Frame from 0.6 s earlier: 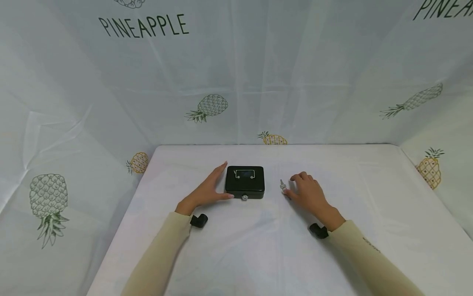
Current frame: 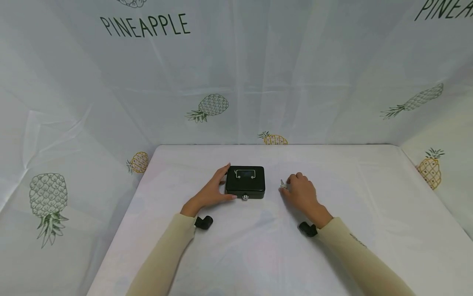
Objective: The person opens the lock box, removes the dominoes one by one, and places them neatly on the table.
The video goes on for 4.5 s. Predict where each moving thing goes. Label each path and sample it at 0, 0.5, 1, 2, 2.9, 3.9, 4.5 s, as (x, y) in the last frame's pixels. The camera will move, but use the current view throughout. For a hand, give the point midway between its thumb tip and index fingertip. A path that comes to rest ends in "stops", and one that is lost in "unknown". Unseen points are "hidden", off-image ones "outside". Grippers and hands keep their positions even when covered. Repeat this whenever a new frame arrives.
small silver keys on a ring: (284, 185) (282, 184) (282, 184) (264, 197) (250, 196) (247, 193) hidden
right hand: (289, 190) (287, 190) (286, 191) (268, 204) (252, 200) (251, 198) (249, 195)

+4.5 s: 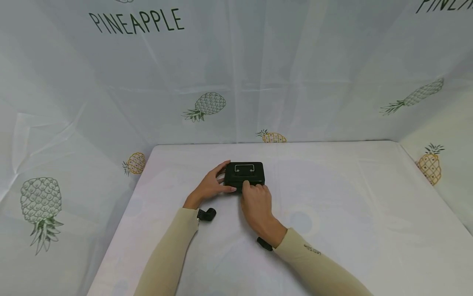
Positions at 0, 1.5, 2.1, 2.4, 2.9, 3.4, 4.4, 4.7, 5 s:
small silver keys on a ring: hidden (245, 193) (245, 194) (245, 194) (244, 196) (245, 203) stops
right hand: (248, 195) (244, 200) (245, 201) (245, 202) (245, 204) (259, 193) (261, 183) stops

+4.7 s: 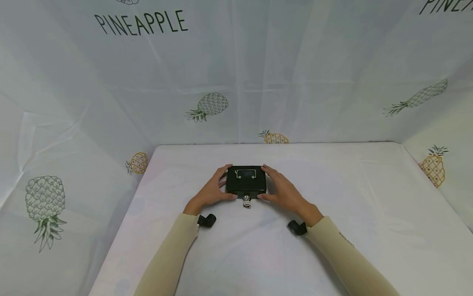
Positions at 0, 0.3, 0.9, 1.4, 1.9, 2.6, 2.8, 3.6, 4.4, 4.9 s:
left hand: (235, 182) (235, 182) (235, 180) (235, 178) (234, 175) (232, 173) (232, 172) (230, 167) (228, 164) (228, 162)
right hand: (262, 184) (262, 183) (262, 181) (262, 179) (262, 177) (262, 174) (262, 173) (263, 167) (265, 162) (266, 161)

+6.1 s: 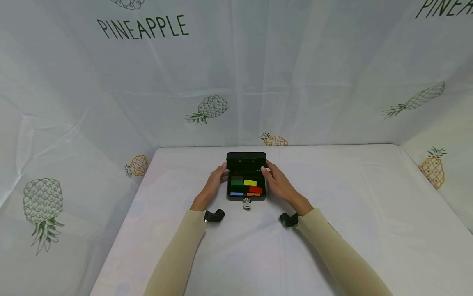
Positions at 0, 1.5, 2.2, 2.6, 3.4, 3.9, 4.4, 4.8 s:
left hand: (229, 164) (233, 174) (233, 183) stops
right hand: (265, 164) (264, 169) (263, 179) (257, 183) (255, 185) stops

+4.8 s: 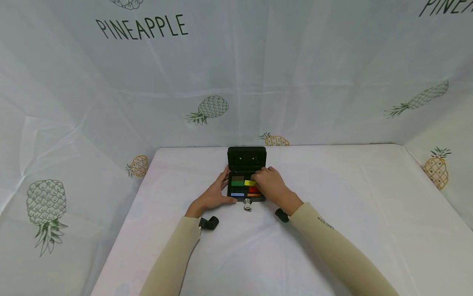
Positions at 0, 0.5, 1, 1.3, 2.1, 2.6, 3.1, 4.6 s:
yellow domino: (251, 183) (251, 183) (250, 182) (253, 179) (271, 174) (283, 174) (291, 175) (294, 176)
right hand: (255, 184) (254, 186) (255, 184) (258, 181) (277, 179) (291, 179) (299, 179) (285, 177)

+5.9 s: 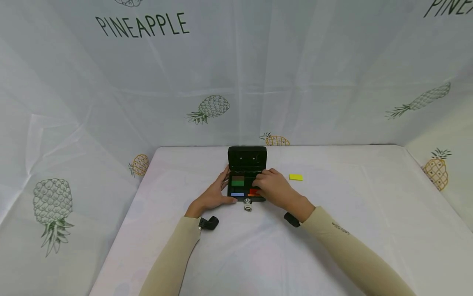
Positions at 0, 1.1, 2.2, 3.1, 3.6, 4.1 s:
red domino: (254, 192) (254, 191) (254, 188) (255, 183) (269, 180) (290, 178)
right hand: (256, 192) (257, 192) (257, 191) (259, 184) (274, 183) (294, 181)

